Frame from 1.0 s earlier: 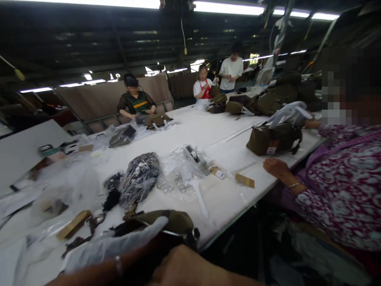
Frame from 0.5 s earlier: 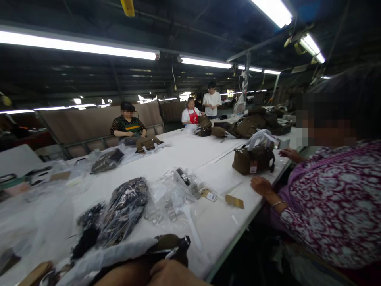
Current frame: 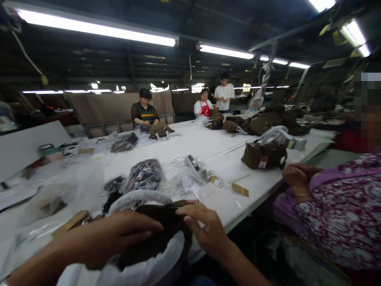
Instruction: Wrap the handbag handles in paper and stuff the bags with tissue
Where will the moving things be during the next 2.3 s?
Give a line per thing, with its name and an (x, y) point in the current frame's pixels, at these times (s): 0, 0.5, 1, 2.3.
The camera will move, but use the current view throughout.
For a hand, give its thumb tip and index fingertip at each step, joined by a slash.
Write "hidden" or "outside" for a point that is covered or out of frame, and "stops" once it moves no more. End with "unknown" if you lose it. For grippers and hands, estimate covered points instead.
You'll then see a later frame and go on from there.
olive handbag with paper-wrapped handles: (149, 238) (137, 270) stops
left hand: (139, 235)/(155, 231) outside/(3, 282) unknown
right hand: (187, 221)/(178, 218) outside outside unknown

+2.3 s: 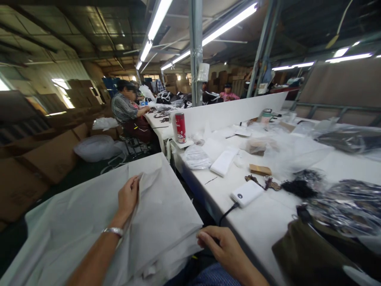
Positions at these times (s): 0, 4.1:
white tissue paper sheet: (122, 222) (168, 217)
left hand: (140, 180)/(140, 178) (180, 202)/(180, 199)
right hand: (201, 232)/(199, 247) (191, 202)/(200, 186)

